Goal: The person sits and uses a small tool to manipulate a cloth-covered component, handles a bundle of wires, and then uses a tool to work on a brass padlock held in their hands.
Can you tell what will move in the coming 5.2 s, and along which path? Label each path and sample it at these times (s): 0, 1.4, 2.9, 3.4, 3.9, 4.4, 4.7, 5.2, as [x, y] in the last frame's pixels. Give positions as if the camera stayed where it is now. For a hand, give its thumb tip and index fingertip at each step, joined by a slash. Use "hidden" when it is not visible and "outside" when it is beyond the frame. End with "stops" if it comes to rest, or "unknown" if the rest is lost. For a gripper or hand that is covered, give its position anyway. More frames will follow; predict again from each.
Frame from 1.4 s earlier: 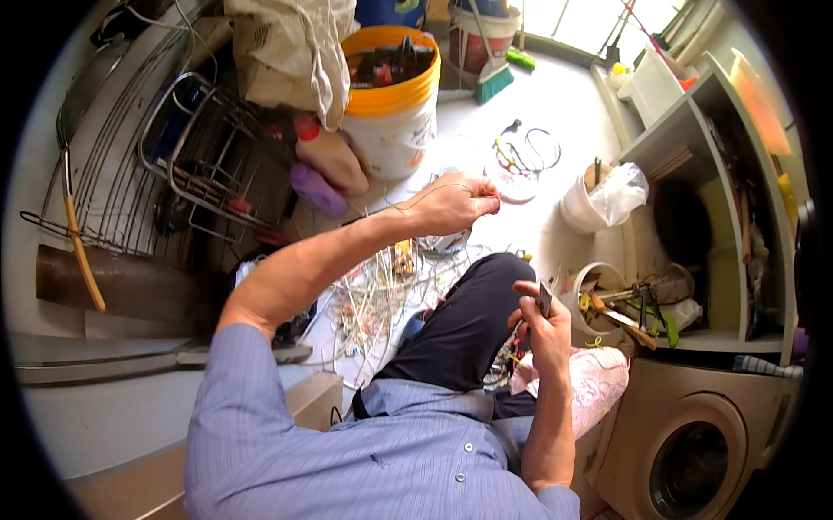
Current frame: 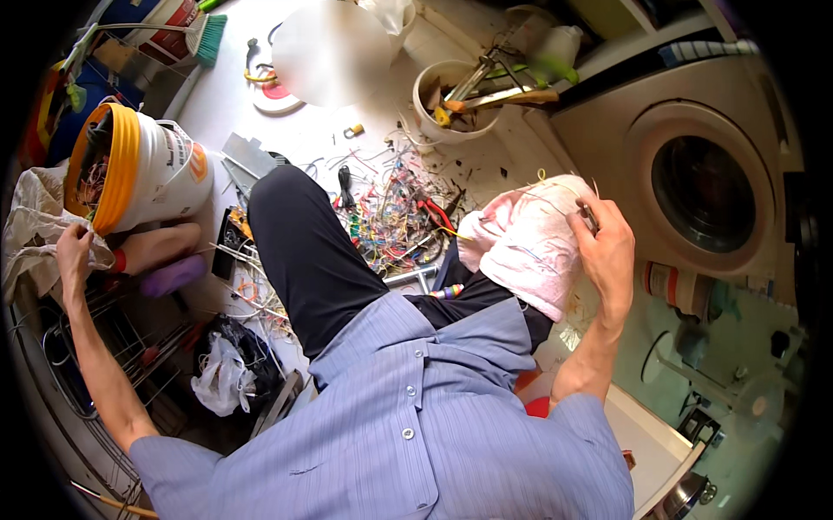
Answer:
small metal blade tool: [588, 218] [519, 202] [477, 187] [491, 179] [485, 185] [541, 159] [496, 176] [493, 177]
coiled black cable bundle: [345, 186] [345, 186] [435, 181] [441, 188] [451, 208] stops
left hand: [85, 231]/[82, 230] [417, 264]/[415, 261] [435, 175]/[436, 150] [430, 171]/[434, 153] [449, 195]/[447, 177] [449, 187]/[453, 173] [450, 192]/[459, 180] [450, 195]/[460, 176]
right hand: [574, 216]/[582, 200] [522, 205]/[515, 186] [457, 196]/[454, 181] [467, 185]/[462, 186] [462, 184]/[465, 178] [515, 148]/[508, 157] [471, 179]/[469, 179] [466, 192]/[469, 191]

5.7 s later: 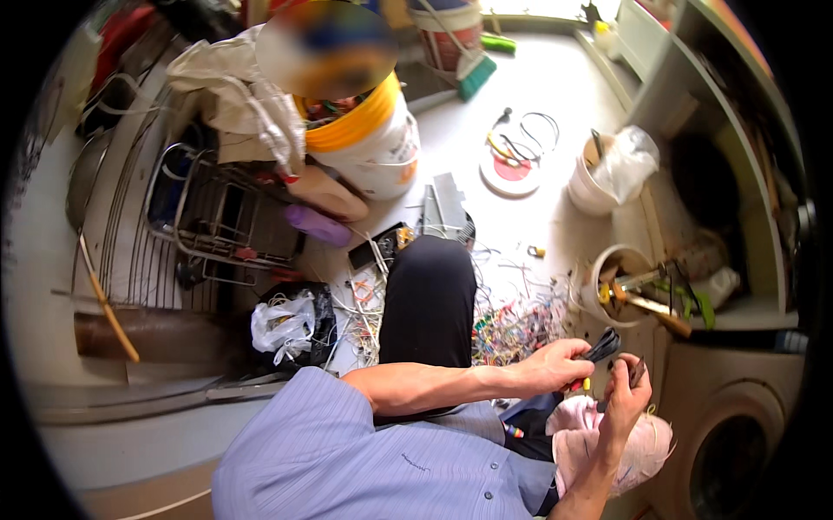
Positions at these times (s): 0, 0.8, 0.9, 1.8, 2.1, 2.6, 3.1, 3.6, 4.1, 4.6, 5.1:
small metal blade tool: [636, 373] [587, 361] [588, 359] [634, 379] [687, 413] [662, 418] stops
coiled black cable bundle: [596, 352] [307, 86] [311, 84] hidden hidden hidden hidden hidden hidden hidden hidden
left hand: [590, 370]/[593, 368] [310, 95]/[303, 87] [314, 96]/[307, 93] [317, 80]/[318, 78] [458, 74]/[453, 66] [501, 251]/[498, 247] [526, 335]/[527, 329] [514, 309]/[513, 303] [536, 255]/[540, 251] [539, 318]/[534, 315] [541, 320]/[538, 318]
right hand: [622, 360]/[618, 361] [580, 358]/[586, 353] [579, 357]/[585, 352] [622, 372]/[622, 367] [684, 402]/[689, 397] [659, 415]/[664, 409] [650, 421]/[660, 412] stops

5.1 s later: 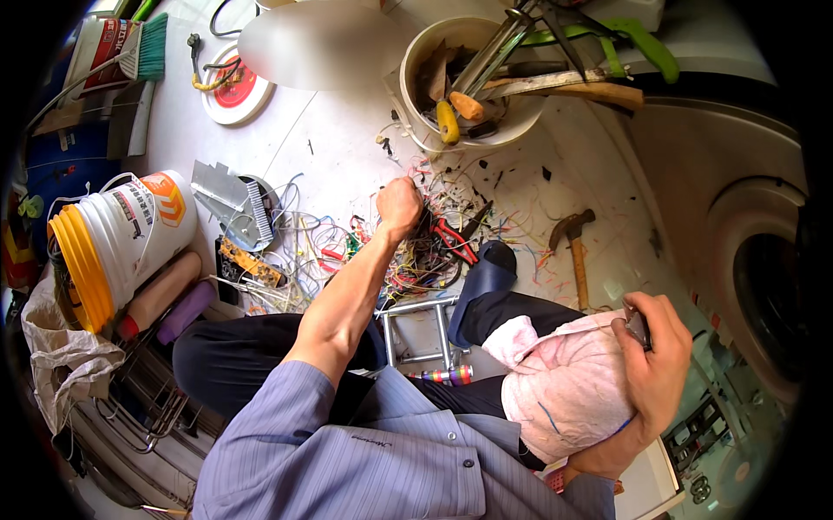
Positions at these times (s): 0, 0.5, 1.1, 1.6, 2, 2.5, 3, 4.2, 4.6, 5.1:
small metal blade tool: [638, 326] [638, 327] [635, 321] [598, 380] [491, 436] [505, 409] [525, 390] [544, 408] [551, 419] [549, 404]
brass padlock: hidden hidden hidden [463, 348] [438, 425] [459, 400] [471, 392] [482, 406] [487, 411] [487, 400]
left hand: [415, 190]/[411, 188] [411, 185]/[403, 185] [408, 190]/[409, 197] [454, 353]/[470, 310] [451, 418]/[465, 387] [465, 395]/[481, 374] [456, 375]/[470, 338] [460, 379]/[489, 376] [465, 381]/[498, 380] [466, 377]/[489, 388]
right hand: [620, 327]/[635, 302] [619, 327]/[635, 302] [617, 321]/[634, 298] [579, 376]/[592, 365] [456, 428]/[463, 421] [469, 399]/[479, 387] [481, 390]/[492, 364] [519, 408]/[492, 370] [516, 412]/[499, 380] [515, 394]/[498, 370]

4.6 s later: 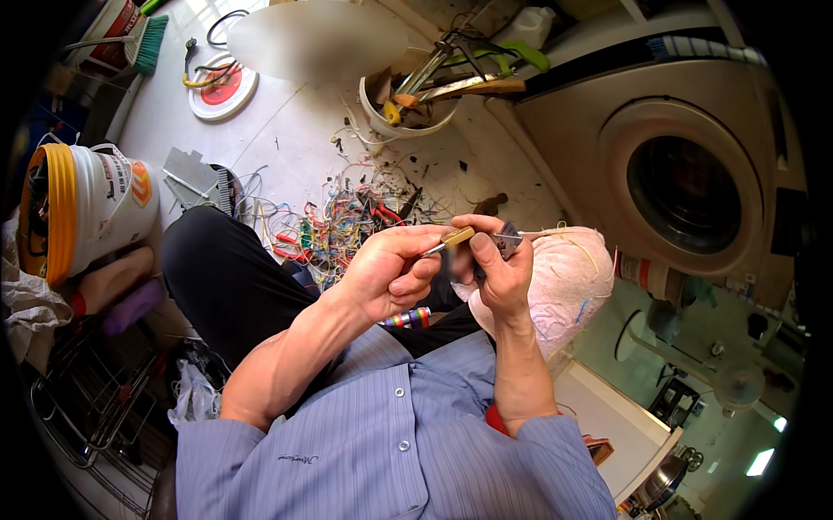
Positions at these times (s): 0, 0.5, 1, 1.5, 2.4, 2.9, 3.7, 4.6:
small metal blade tool: [508, 240] [502, 238] [495, 237] [492, 233] [486, 236] [447, 226] [436, 245] hidden
brass padlock: [456, 239] [453, 235] [452, 241] [453, 235] [450, 215] [311, 247] [235, 267] [253, 276]
left hand: [432, 233]/[457, 232] [431, 233]/[451, 242] [427, 224]/[451, 222] [428, 232]/[449, 222] [431, 225]/[436, 207] [250, 274]/[246, 269] [244, 267]/[242, 268] [251, 273]/[253, 274]
right hand: [479, 235]/[458, 221] [473, 229]/[454, 223] [472, 240]/[453, 221] [474, 239]/[461, 204] [463, 233]/[454, 219] [421, 227]/[417, 219] [415, 266]/[399, 253] [400, 273]/[390, 270]

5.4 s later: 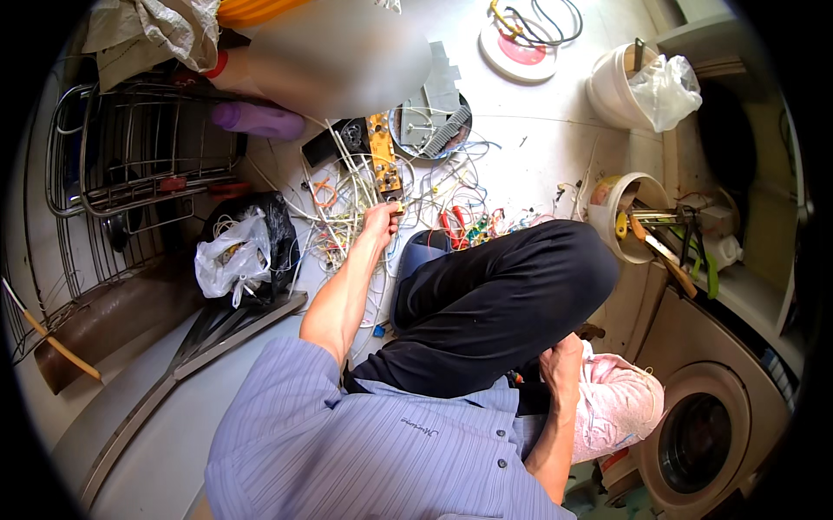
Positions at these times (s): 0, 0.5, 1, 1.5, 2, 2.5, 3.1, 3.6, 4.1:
small metal blade tool: hidden hidden hidden hidden hidden [563, 329] [624, 395] [614, 367] [610, 359]
brass padlock: [396, 208] [397, 213] [392, 212] [385, 204] [384, 205] [424, 193] [601, 365] [585, 352] [582, 350]
left hand: [397, 204]/[396, 205] [396, 212]/[394, 204] [384, 209]/[382, 206] [381, 201]/[381, 202] [378, 201]/[380, 200] [412, 191]/[421, 182] [619, 339]/[617, 361] [588, 335]/[594, 356] [590, 335]/[598, 344]
right hand: [550, 333]/[546, 325] [550, 337]/[544, 327] [549, 337]/[544, 325] [547, 337]/[543, 324] [549, 337]/[542, 324] [562, 326]/[563, 315] [611, 378]/[622, 366] [604, 356]/[598, 348] [599, 351]/[593, 343]

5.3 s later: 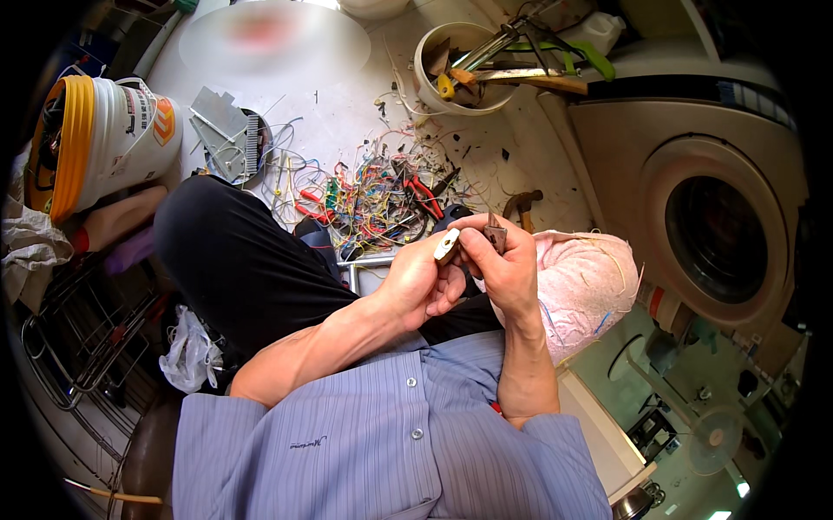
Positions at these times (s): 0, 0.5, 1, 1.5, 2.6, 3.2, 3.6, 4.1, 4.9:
left hand: [447, 229]/[466, 251] [443, 230]/[463, 257] [444, 222]/[469, 262] [427, 193]/[450, 235] [433, 200]/[451, 244] [437, 201]/[464, 243] [440, 199]/[455, 233] [442, 203]/[449, 228] [439, 205]/[480, 226]
right hand: [465, 232]/[453, 230] [463, 234]/[451, 230] [464, 235]/[456, 231] [461, 237]/[456, 230] [461, 235]/[456, 240] [459, 233]/[453, 234] [454, 252]/[447, 234] [452, 253]/[446, 237] [458, 244]/[449, 231]

